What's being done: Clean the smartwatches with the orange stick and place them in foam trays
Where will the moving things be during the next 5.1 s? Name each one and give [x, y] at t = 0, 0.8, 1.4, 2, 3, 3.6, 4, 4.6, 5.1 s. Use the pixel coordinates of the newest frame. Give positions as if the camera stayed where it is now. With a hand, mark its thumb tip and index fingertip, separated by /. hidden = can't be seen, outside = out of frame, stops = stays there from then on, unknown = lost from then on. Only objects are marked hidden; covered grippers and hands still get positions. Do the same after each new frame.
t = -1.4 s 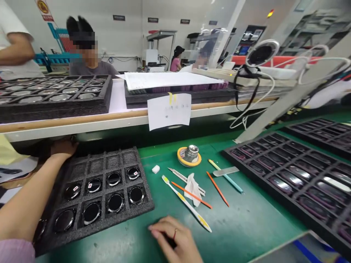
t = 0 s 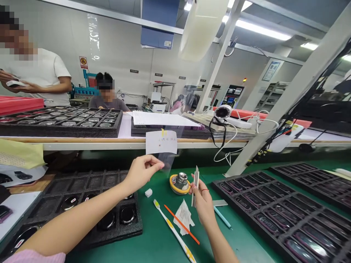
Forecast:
silver utility knife: [195, 186] [155, 192] [158, 195] [163, 197] [178, 185] [161, 182] [155, 180] [162, 198] [160, 191]
long clear film strip: [177, 124] [162, 149] [163, 147] [163, 147] [172, 136] [161, 151] [158, 150] [176, 137] [176, 137]
small clear film piece: hidden hidden hidden hidden hidden hidden [144, 184] [129, 213] [137, 207]
left hand: [163, 164]/[161, 168] [139, 189]/[138, 192] [130, 188]/[126, 190] [130, 190]/[129, 189] [160, 159]/[159, 158] [146, 180]/[147, 181] [142, 182]/[143, 184] [135, 214]/[134, 208] [135, 207]/[132, 210]
right hand: [194, 179]/[191, 175] [157, 194]/[160, 192] [159, 196]/[161, 199] [160, 197]/[161, 200] [178, 190]/[173, 193] [167, 187]/[166, 182] [162, 184]/[163, 182] [160, 199]/[158, 198] [150, 201]/[150, 200]

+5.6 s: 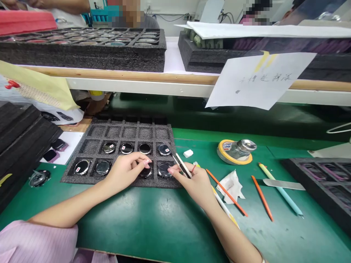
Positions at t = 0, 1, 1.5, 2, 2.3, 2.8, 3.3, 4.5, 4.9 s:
silver utility knife: [181, 164] [196, 156] [185, 159] [198, 161] [247, 158] [284, 156] [277, 157] [249, 134] [218, 160]
long clear film strip: [266, 51] [266, 51] [266, 51] [266, 51] [266, 51] outside [279, 26] [313, 75] [271, 104]
left hand: [148, 161]/[151, 162] [171, 207]/[171, 168] [166, 169]/[166, 162] [163, 168]/[172, 159] [176, 201]/[178, 171] [265, 112]/[256, 112] [196, 85]/[215, 80] [221, 140]/[212, 140] [196, 155]/[189, 155]
right hand: [170, 169]/[171, 172] [189, 165]/[187, 161] [179, 166]/[176, 167] [191, 167]/[186, 167] [231, 164]/[219, 160] [263, 162]/[243, 161] [258, 167]/[235, 161] [220, 143]/[213, 144] [227, 169]/[217, 159]

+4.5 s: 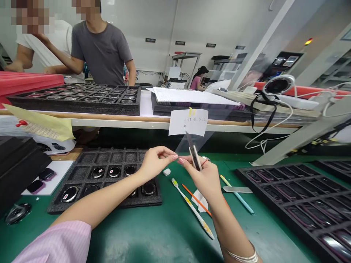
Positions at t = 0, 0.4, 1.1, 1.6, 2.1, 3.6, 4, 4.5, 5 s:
silver utility knife: [194, 152] [183, 173] [180, 175] [173, 183] [175, 182] [199, 175] [199, 174] [196, 171] [177, 162]
long clear film strip: [200, 124] [192, 136] [181, 134] [181, 134] [181, 134] [181, 134] [181, 134] [201, 130] [193, 132]
small clear film piece: hidden hidden [150, 167] [137, 172] [133, 173] hidden hidden hidden hidden
left hand: [180, 157]/[176, 158] [170, 171]/[166, 172] [146, 165]/[143, 168] [138, 168]/[134, 170] [136, 171]/[131, 171] [166, 165]/[160, 150] [184, 141]/[193, 150] [175, 162]/[171, 162] [166, 163]/[162, 164]
right hand: [179, 158]/[178, 161] [188, 177]/[183, 172] [185, 177]/[184, 175] [172, 184]/[169, 183] [174, 183]/[171, 181] [196, 176]/[195, 177] [197, 173]/[195, 174] [204, 178]/[197, 169] [186, 166]/[185, 162]

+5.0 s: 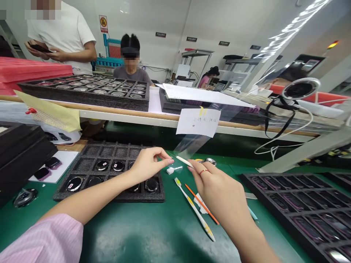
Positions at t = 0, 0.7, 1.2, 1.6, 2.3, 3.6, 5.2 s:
silver utility knife: [184, 161] [179, 180] [179, 180] [179, 180] [179, 180] [179, 180] hidden
small clear film piece: [174, 167] [132, 190] [134, 187] [134, 186] [134, 187] [137, 186] hidden
left hand: [173, 161]/[168, 162] [136, 188]/[131, 186] [138, 183]/[135, 182] [137, 182]/[134, 183] [137, 185]/[135, 184] [141, 225]/[141, 185] [185, 154]/[178, 154]
right hand: [194, 166]/[191, 161] [177, 182]/[175, 179] stops

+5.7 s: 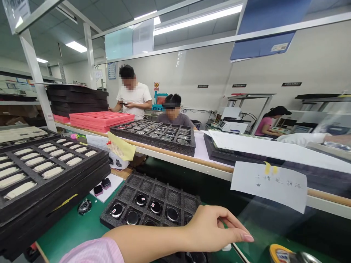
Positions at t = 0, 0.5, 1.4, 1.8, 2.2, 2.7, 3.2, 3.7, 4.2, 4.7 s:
silver utility knife: hidden outside [235, 236] [230, 254] [228, 253] [228, 253] [229, 253] [235, 252] [234, 251] [308, 262]
long clear film strip: [285, 197] [257, 201] [288, 219] [288, 219] [288, 219] [288, 219] [288, 219] [288, 219] [330, 149] [282, 180]
small clear film piece: hidden hidden [192, 207] [160, 203] [161, 204] [159, 206] [159, 206] hidden hidden hidden
left hand: [264, 249]/[246, 238] [220, 229]/[220, 231] [187, 203]/[185, 206] [164, 199]/[158, 199] [160, 201]/[158, 194] [157, 202]/[157, 194] [160, 226]/[163, 206] [173, 226]/[168, 203] [294, 195]/[285, 167] [239, 208]/[236, 208]

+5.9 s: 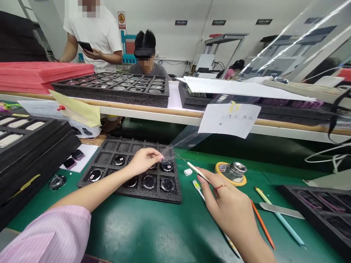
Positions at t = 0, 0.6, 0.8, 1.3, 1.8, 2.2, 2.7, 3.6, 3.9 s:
silver utility knife: [195, 170] [178, 163] [183, 169] [188, 185] [185, 184] [185, 187] [166, 175] [137, 167] [139, 165]
long clear film strip: [197, 128] [199, 132] [202, 137] stops
small clear film piece: hidden hidden [158, 160] [135, 181] [137, 180] [134, 180] [140, 182] [129, 182] [129, 182]
left hand: [163, 157]/[163, 160] [165, 162]/[166, 163] [153, 159]/[153, 161] [135, 176]/[134, 175] [133, 176]/[130, 179] [127, 177]/[127, 179] [136, 177]/[133, 180] [115, 182]/[117, 182] [115, 182]/[118, 182]
right hand: [201, 177]/[195, 168] [184, 168]/[182, 162] [190, 174]/[188, 169] [187, 186]/[184, 183] [183, 186]/[180, 182] [181, 189]/[179, 183] [161, 183]/[161, 180] [136, 174]/[136, 178] [135, 174]/[136, 177]

